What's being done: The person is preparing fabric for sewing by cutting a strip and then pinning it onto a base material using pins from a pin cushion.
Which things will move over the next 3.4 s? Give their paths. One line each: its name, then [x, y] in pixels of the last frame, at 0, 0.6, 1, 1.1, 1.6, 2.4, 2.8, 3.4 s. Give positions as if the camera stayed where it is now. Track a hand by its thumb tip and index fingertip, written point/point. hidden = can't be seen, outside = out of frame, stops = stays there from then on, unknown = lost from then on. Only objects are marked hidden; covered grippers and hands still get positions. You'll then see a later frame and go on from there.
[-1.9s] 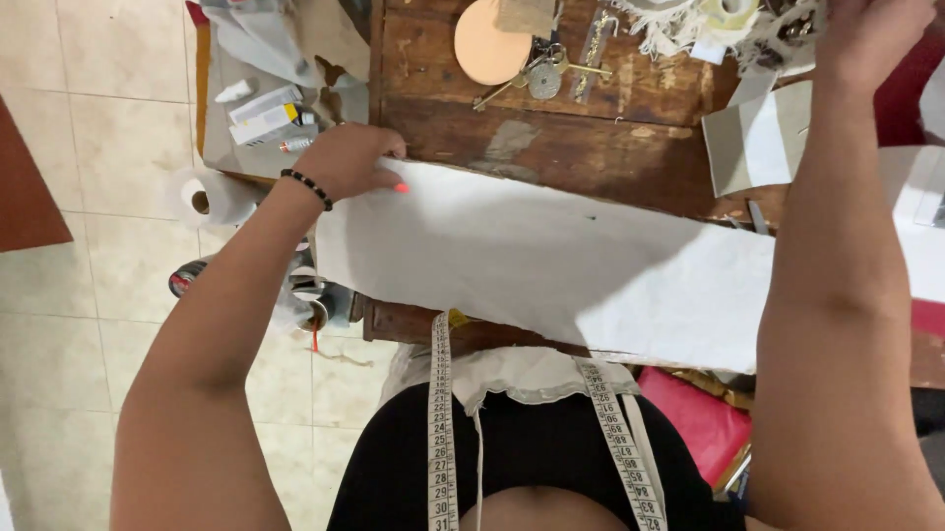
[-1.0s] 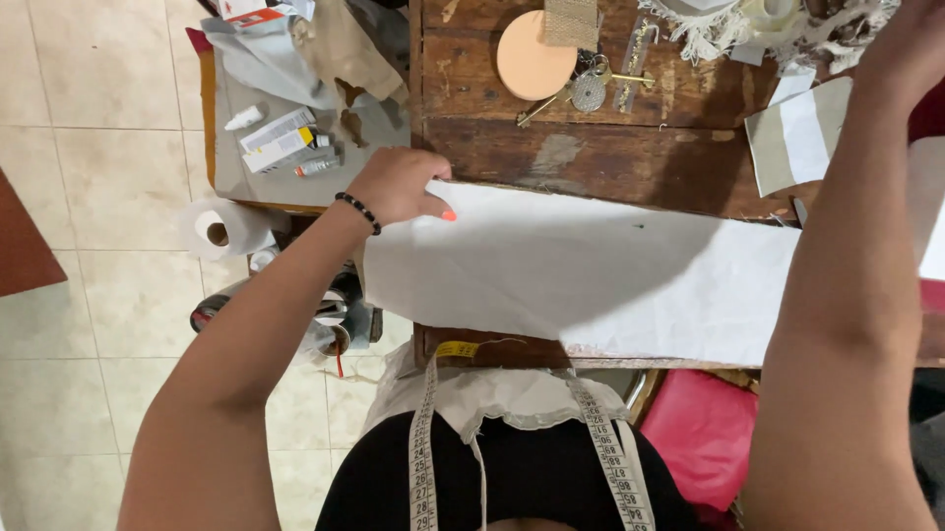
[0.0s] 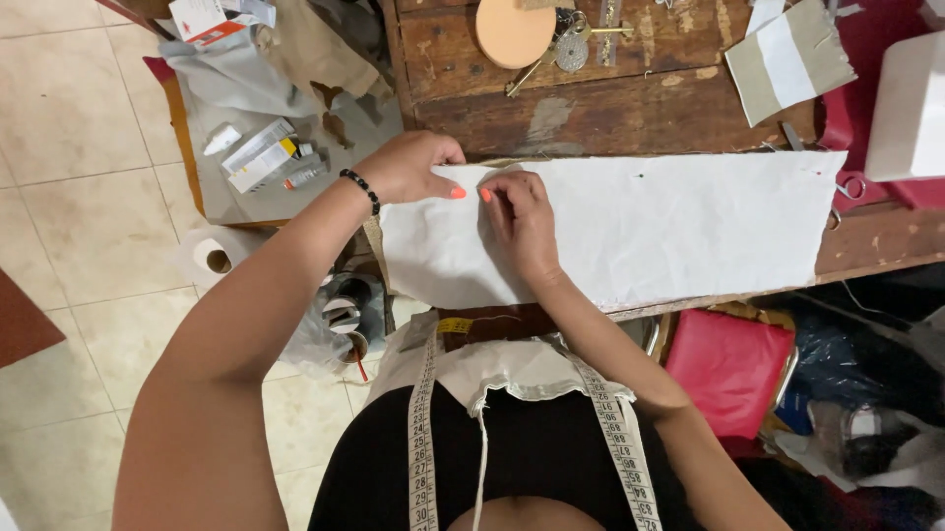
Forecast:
white fabric strip with tan backing: [605, 233] [613, 226] [615, 223] [604, 221] [627, 222] [602, 222] [597, 232] [604, 237]
pale yellow-headed pin: hidden hidden hidden hidden hidden [523, 258] [478, 279] [480, 287]
left hand: [462, 194]/[465, 168] [454, 188]/[463, 171] [494, 210]/[503, 163] [552, 257]/[554, 201] [595, 261]/[588, 205] [411, 287]/[406, 291] [462, 284]/[415, 264] [478, 293]/[435, 263]
right hand: [489, 190]/[487, 188] [489, 196]/[501, 180] [688, 120]/[700, 108] [792, 31]/[795, 23] outside [540, 251]/[540, 248] [488, 282]/[494, 277] [489, 287]/[490, 283]

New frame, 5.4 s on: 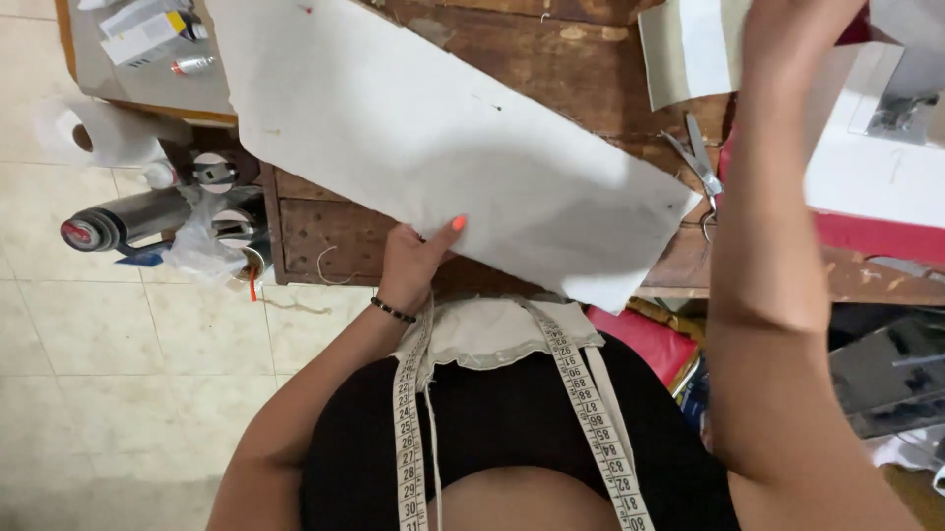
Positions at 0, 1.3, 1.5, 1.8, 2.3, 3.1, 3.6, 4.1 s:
white fabric strip with tan backing: [450, 155] [457, 151] [457, 152] [455, 148] [465, 161] [469, 177] [468, 171] [454, 162]
left hand: [450, 231]/[444, 223] [462, 232]/[457, 210] [465, 231]/[461, 209] [455, 236]/[454, 229] [462, 216]/[463, 154] [461, 203]/[474, 142] [554, 276]/[577, 244] [560, 284]/[584, 269]
right hand: outside [486, 227]/[483, 221] [480, 227]/[482, 214] [502, 241]/[502, 222] [667, 256]/[692, 248] [752, 145]/[760, 131] unknown

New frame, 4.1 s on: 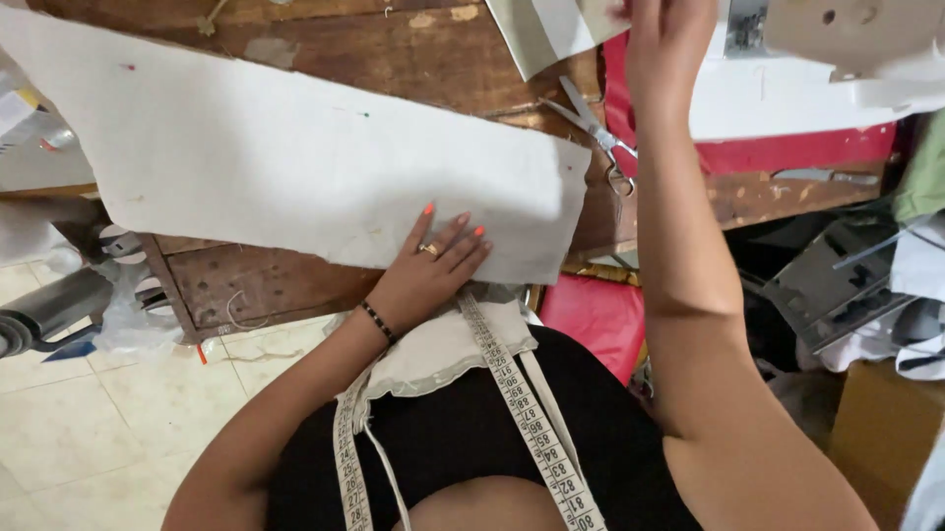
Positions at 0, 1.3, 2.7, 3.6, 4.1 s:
white fabric strip with tan backing: [328, 170] [331, 175] [348, 173] [351, 173] [357, 166]
left hand: [474, 266]/[491, 245] [502, 258]/[482, 245] [524, 241]/[526, 192] [572, 209]/[571, 152] [575, 199]/[575, 145]

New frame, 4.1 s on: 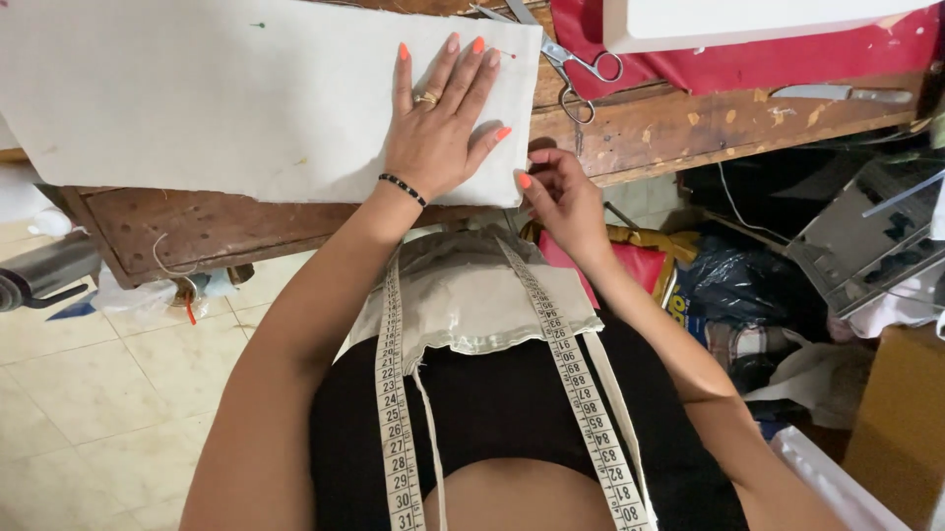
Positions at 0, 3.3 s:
white fabric strip with tan backing: [266, 97] outside
left hand: [507, 128]/[499, 60] outside/[205, 205]
right hand: [523, 180]/[530, 169] [641, 160]/[635, 176]

